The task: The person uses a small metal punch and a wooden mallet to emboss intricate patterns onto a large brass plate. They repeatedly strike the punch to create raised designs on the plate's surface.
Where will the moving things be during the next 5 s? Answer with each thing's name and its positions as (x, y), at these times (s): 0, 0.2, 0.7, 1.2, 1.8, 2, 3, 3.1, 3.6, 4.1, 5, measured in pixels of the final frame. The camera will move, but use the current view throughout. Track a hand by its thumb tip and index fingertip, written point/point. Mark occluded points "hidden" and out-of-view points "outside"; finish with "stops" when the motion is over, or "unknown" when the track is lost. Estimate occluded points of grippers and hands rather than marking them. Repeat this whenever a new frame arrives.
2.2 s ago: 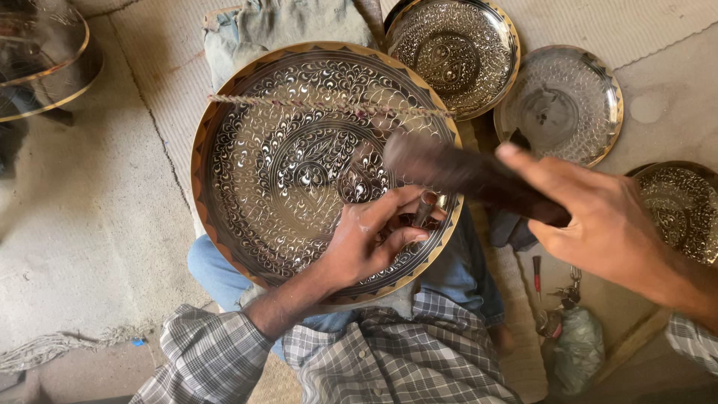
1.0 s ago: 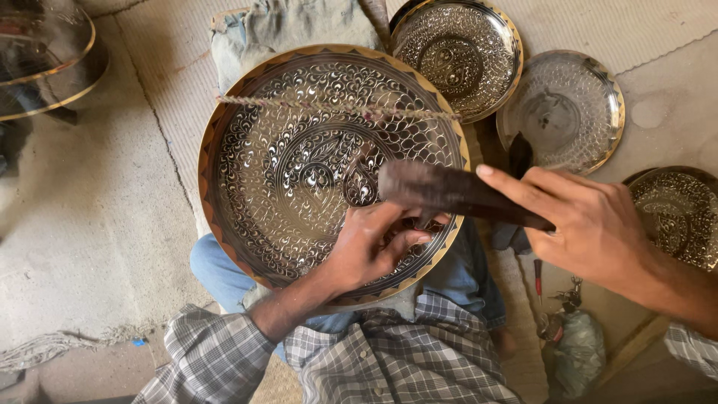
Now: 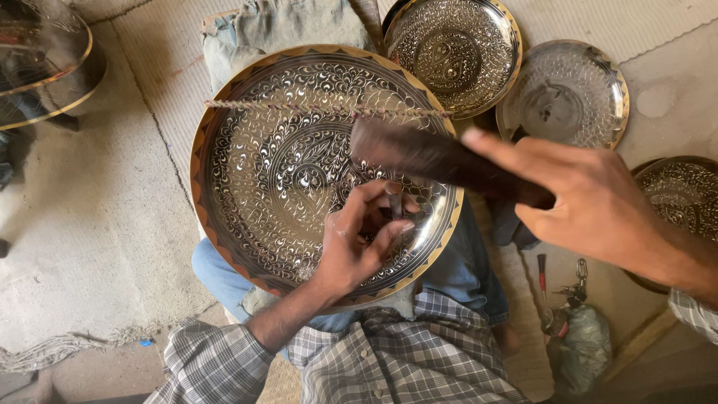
dark wooden mallet: (451, 163) (480, 118) (448, 180) (462, 148) (454, 166) (453, 170) (512, 219) (497, 201) (528, 182) (511, 189) (488, 193)
small metal punch: (395, 202) (394, 202) (397, 209) (398, 201) (398, 203) (400, 204) (351, 191) (379, 193) (432, 219) stops
left hand: (407, 224)/(396, 189) (405, 224)/(393, 192) (406, 221)/(393, 187) (406, 220)/(395, 187) (406, 222)/(397, 190) (407, 223)/(398, 192) (365, 203)/(349, 165) (391, 213)/(382, 173) (434, 242)/(441, 196) stops
right hand: (514, 201)/(481, 138) (518, 195)/(512, 108) (531, 188)/(475, 161) (521, 203)/(490, 122) (522, 195)/(483, 135) (528, 199)/(485, 142) (450, 245)/(469, 226) (453, 250)/(475, 222) (518, 251)/(544, 196) (546, 231)/(574, 165) (540, 226)/(535, 155)

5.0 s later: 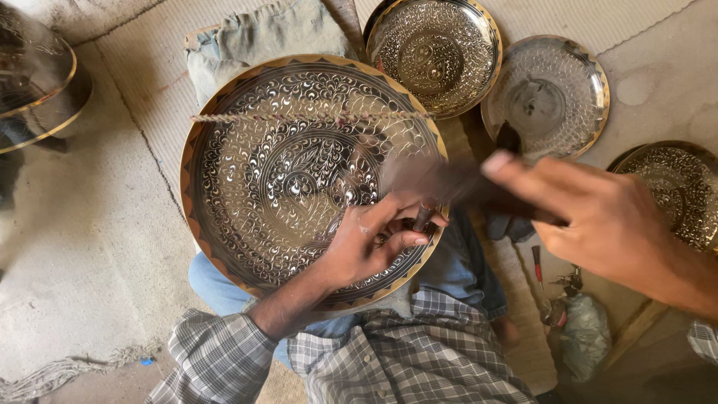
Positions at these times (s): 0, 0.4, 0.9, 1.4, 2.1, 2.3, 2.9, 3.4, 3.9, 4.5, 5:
dark wooden mallet: (473, 189) (497, 159) (484, 190) (509, 161) (550, 110) (471, 183) (478, 174) (469, 170) (528, 214) (487, 173) (464, 127)
small metal punch: (423, 218) (423, 217) (424, 221) (423, 221) (415, 208) (415, 212) (413, 208) (416, 213) (387, 202) (400, 210) (398, 211)
left hand: (423, 239)/(429, 200) (422, 240)/(430, 203) (422, 240)/(430, 209) (421, 241)/(431, 208) (421, 230)/(417, 190) (420, 232)/(419, 192) (412, 234)/(416, 200) (418, 236)/(423, 190) (397, 221)/(392, 186) (410, 232)/(401, 193) (406, 233)/(398, 202)
right hand: (526, 218)/(514, 149) (537, 217)/(513, 143) (557, 215)/(509, 167) (552, 216)/(523, 153) (547, 188)/(567, 103) (522, 198)/(507, 130) (532, 201)/(505, 128) (525, 207)/(487, 145) (457, 235)/(478, 221) (497, 226)/(526, 164) (498, 200)/(519, 113)

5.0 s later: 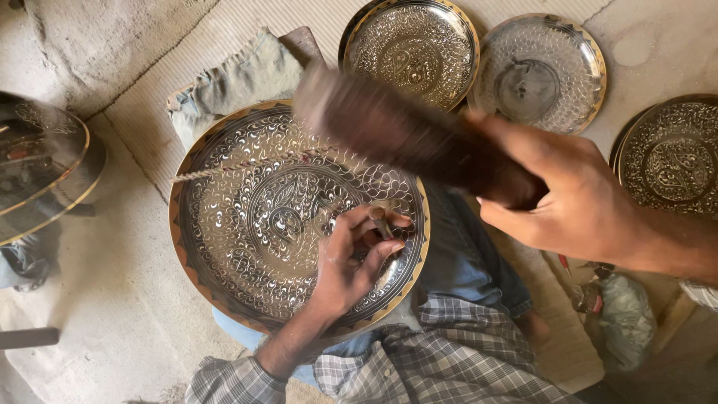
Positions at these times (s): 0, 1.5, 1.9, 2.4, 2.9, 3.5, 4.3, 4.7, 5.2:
dark wooden mallet: (421, 137) (421, 185) (424, 190) (425, 173) (421, 182) (415, 173) (419, 153) (425, 153) (424, 187)
right hand: (471, 200)/(466, 116) (502, 189)/(432, 156) (514, 190)/(439, 163) (500, 192)/(446, 146) (519, 195)/(442, 158) (479, 173)/(445, 130) (495, 188)/(442, 129) (505, 193)/(450, 126) (523, 186)/(440, 159)

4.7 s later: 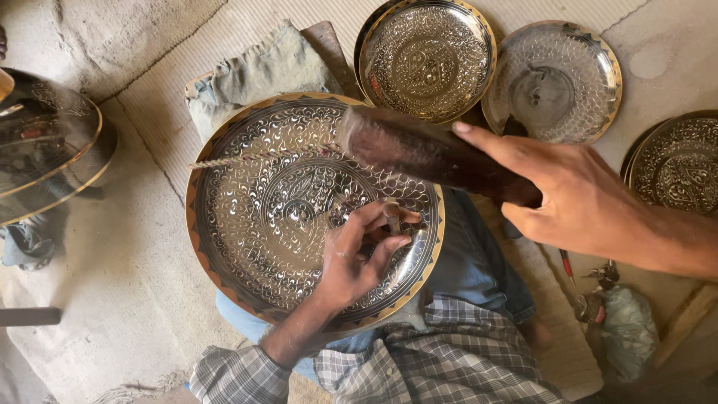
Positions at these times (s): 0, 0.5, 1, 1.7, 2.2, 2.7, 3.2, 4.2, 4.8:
dark wooden mallet: (441, 156) (439, 190) (449, 170) (444, 177) (431, 188) (434, 172) (431, 190) (498, 110) (509, 219)
small metal punch: (393, 220) (395, 226) (397, 222) (391, 219) (389, 221) (391, 218) (393, 223) (391, 214) (383, 205)
left hand: (403, 239)/(390, 219) (405, 239)/(396, 215) (405, 239)/(396, 212) (399, 235)/(386, 206) (398, 235)/(388, 204) (402, 236)/(390, 202) (402, 235)/(395, 205) (398, 232)/(392, 205) (392, 227)/(387, 184)
right hand: (521, 200)/(469, 130) (540, 194)/(457, 163) (533, 200)/(472, 141) (534, 166)/(466, 149) (512, 193)/(448, 160) (504, 193)/(456, 143) (520, 188)/(450, 164) (518, 182)/(514, 93) (451, 258)/(472, 231)

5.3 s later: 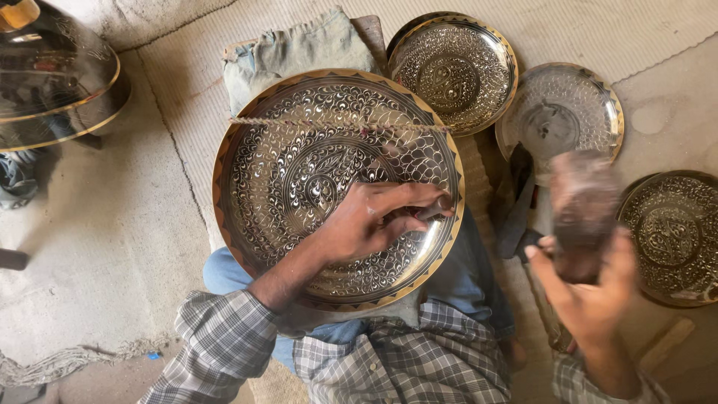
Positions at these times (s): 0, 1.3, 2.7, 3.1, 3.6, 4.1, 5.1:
dark wooden mallet: (581, 219) (490, 203) (524, 179) (490, 178) (478, 159) (463, 175) (469, 179)
small metal punch: (433, 209) (428, 213) (428, 201) (415, 195) (418, 193) (416, 196) (420, 199)
left hand: (426, 225)/(443, 188) (423, 230)/(443, 196) (416, 223)/(427, 185) (416, 213)/(419, 179) (420, 213)/(427, 177) (418, 214)/(424, 187) (418, 214)/(427, 187)
right hand: (541, 255)/(607, 218) (527, 237)/(528, 178) (532, 225)/(550, 162) (555, 200)/(546, 150) (519, 206)/(524, 140) (521, 202)/(496, 146) (527, 199)/(502, 145)

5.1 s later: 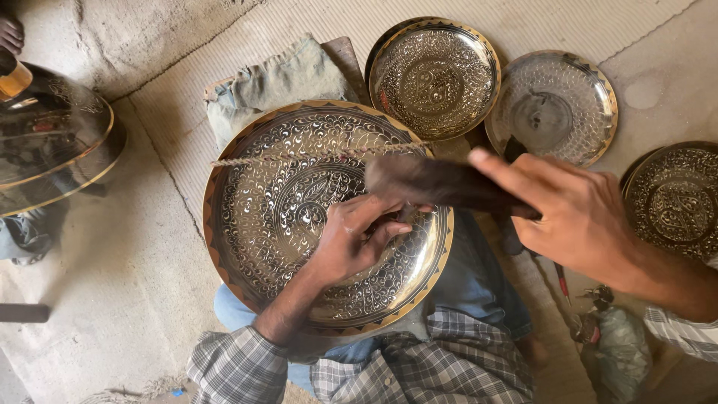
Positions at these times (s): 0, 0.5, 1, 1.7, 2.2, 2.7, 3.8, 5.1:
dark wooden mallet: (452, 186) (446, 184) (547, 231) (523, 229) (525, 234) (532, 246) (549, 170) (439, 149)
small metal punch: (406, 212) (397, 209) hidden hidden hidden (301, 187) (392, 169) (391, 175)
left hand: (406, 227)/(412, 200) (403, 216)/(401, 181) (267, 264)/(231, 234) (239, 305)/(197, 280) (239, 275)/(195, 247) (323, 200)/(300, 165) (392, 195)/(400, 152) (393, 198)/(402, 158)
right hand: (514, 198)/(478, 151) (508, 197)/(491, 142) (469, 255)/(512, 206) (460, 263)/(501, 213) (459, 264)/(494, 223) (460, 269)/(502, 226) (508, 222)/(547, 170) (497, 185)/(479, 119)

